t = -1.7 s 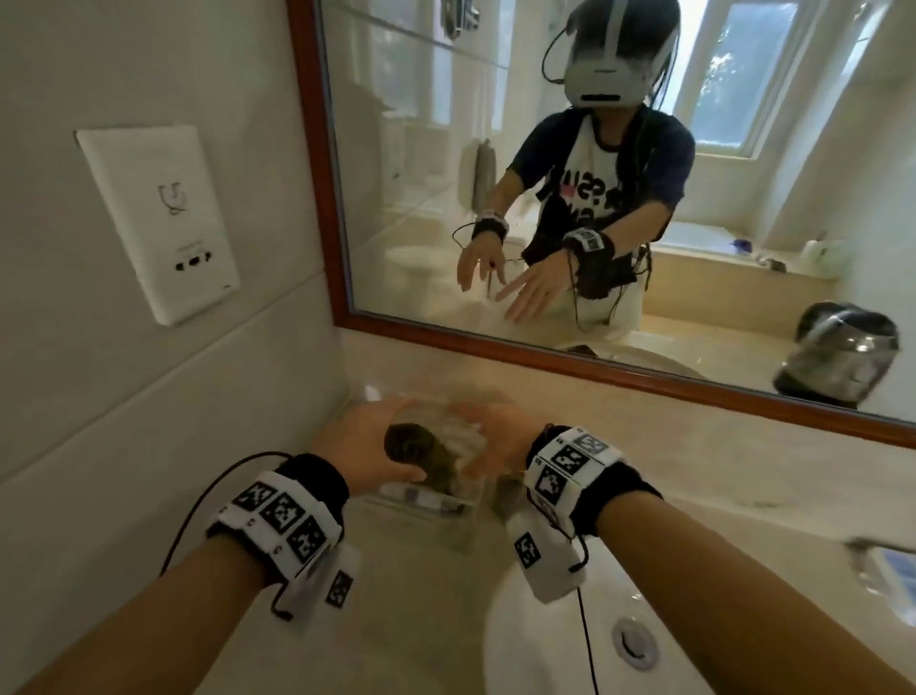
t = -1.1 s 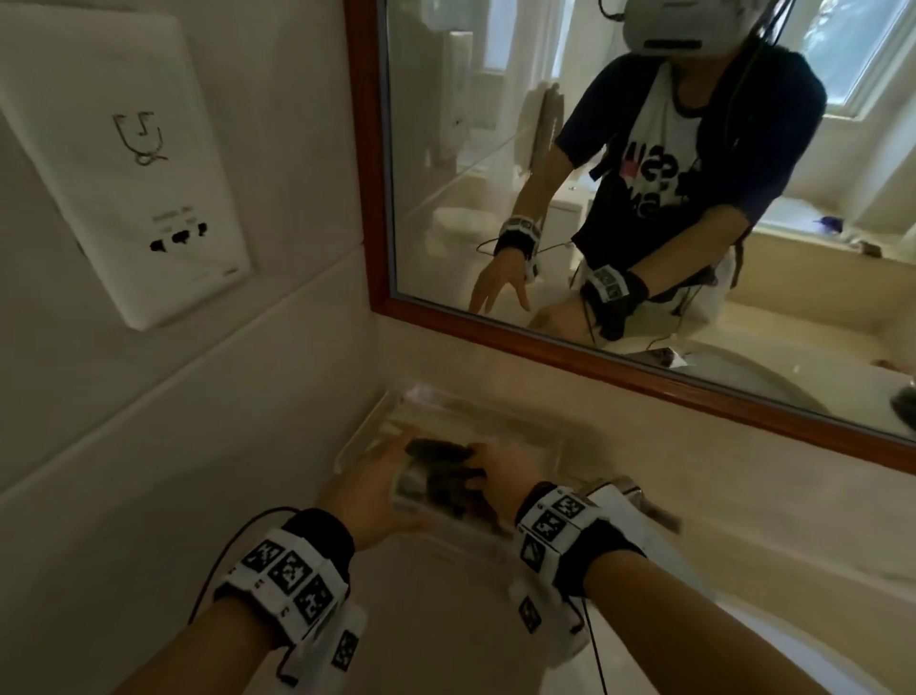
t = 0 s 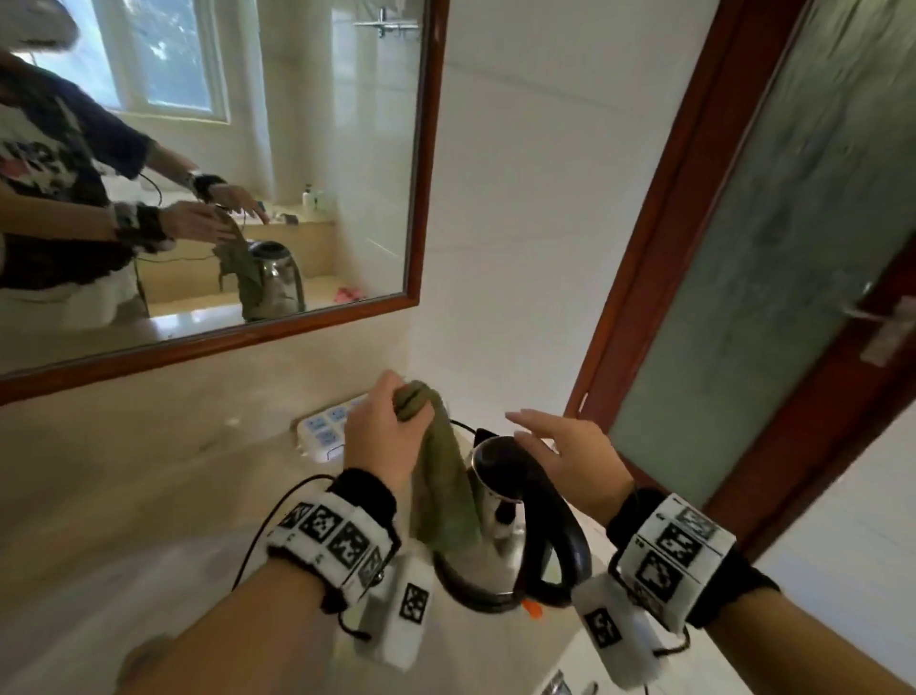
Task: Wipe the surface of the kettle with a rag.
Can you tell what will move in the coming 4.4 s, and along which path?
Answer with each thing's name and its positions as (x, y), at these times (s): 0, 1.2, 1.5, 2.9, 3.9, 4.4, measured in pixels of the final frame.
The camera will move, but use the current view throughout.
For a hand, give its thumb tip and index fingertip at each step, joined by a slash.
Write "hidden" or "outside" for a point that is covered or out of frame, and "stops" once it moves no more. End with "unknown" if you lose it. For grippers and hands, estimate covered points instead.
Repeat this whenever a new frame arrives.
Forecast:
olive green rag: (439, 476) (462, 532) (475, 468) (459, 559) (507, 461) (524, 462)
left hand: (428, 402)/(412, 406) (461, 527)/(463, 485) (475, 462)/(482, 433) (487, 591)/(469, 591) (521, 462)/(512, 437) (522, 475)/(524, 427)
right hand: (515, 431)/(502, 412) (513, 506)/(504, 433) (512, 504)/(502, 433) (512, 501)/(502, 435) (527, 478)/(519, 409) (568, 473)/(544, 453)

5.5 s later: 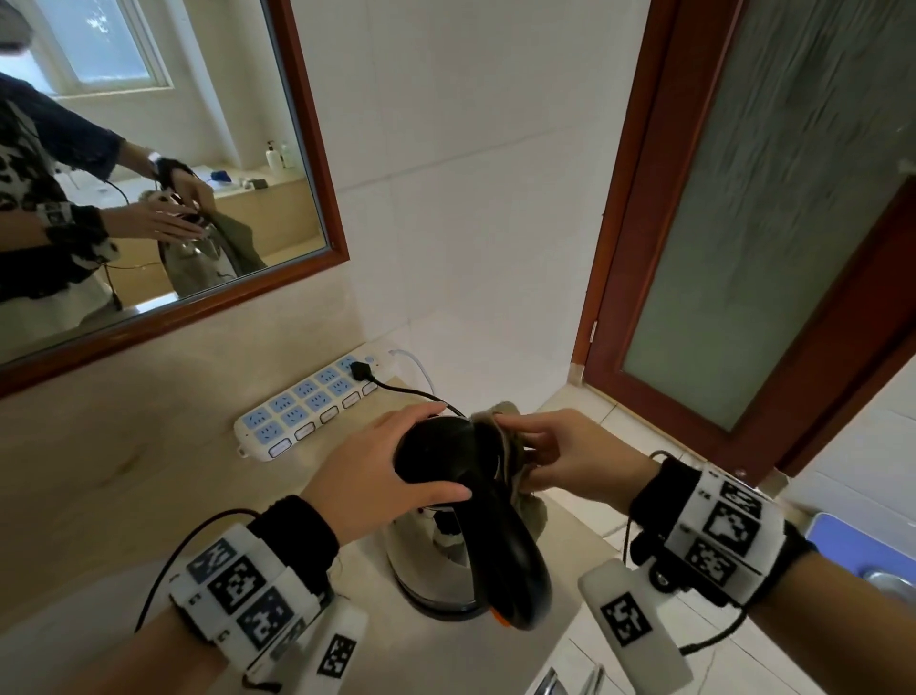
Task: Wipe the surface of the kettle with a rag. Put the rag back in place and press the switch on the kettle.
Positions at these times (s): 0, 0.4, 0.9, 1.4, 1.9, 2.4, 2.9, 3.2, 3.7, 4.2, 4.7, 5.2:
olive green rag: (518, 466) (531, 494) (475, 462) (379, 408) outside hidden hidden hidden hidden hidden hidden hidden
left hand: (473, 489)/(452, 400) (472, 490)/(450, 409) (472, 496)/(445, 404) (397, 429)/(378, 352) outside unknown
right hand: (524, 489)/(484, 424) (516, 543)/(482, 472) (524, 542)/(502, 513) (388, 411)/(355, 371) outside outside outside outside (262, 608)/(251, 558) (470, 692)/(459, 623) (499, 682)/(497, 645) (487, 684)/(488, 647)

